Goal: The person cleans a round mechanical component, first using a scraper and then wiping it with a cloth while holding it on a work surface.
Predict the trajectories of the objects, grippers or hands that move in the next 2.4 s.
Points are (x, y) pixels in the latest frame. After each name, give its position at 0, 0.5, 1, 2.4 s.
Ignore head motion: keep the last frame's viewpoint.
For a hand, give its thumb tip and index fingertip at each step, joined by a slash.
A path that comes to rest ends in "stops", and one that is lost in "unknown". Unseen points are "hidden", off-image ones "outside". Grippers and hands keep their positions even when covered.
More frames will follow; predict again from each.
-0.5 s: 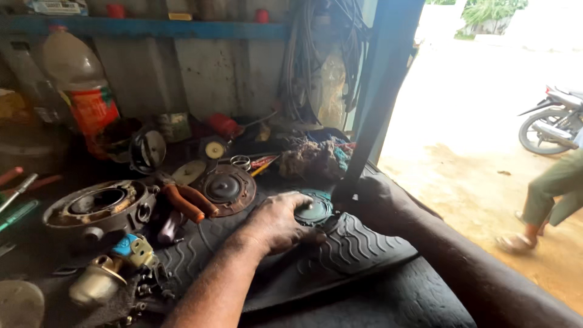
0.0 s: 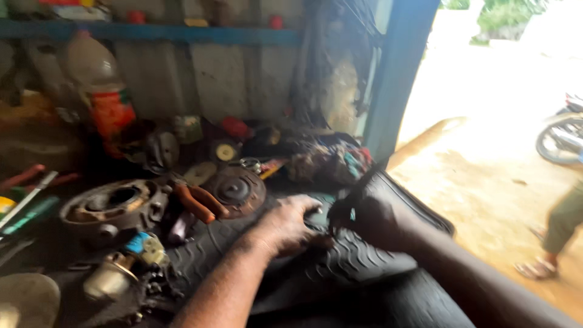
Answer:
long flat black scraper blade: (387, 159) (427, 133) (474, 120) (455, 127)
left hand: (330, 245)/(319, 208) (324, 244)/(317, 205) (315, 219)/(310, 187) (338, 256)/(323, 210)
right hand: (342, 227)/(336, 220) (353, 201)/(351, 197) (385, 186)/(381, 183) (374, 194)/(371, 189)

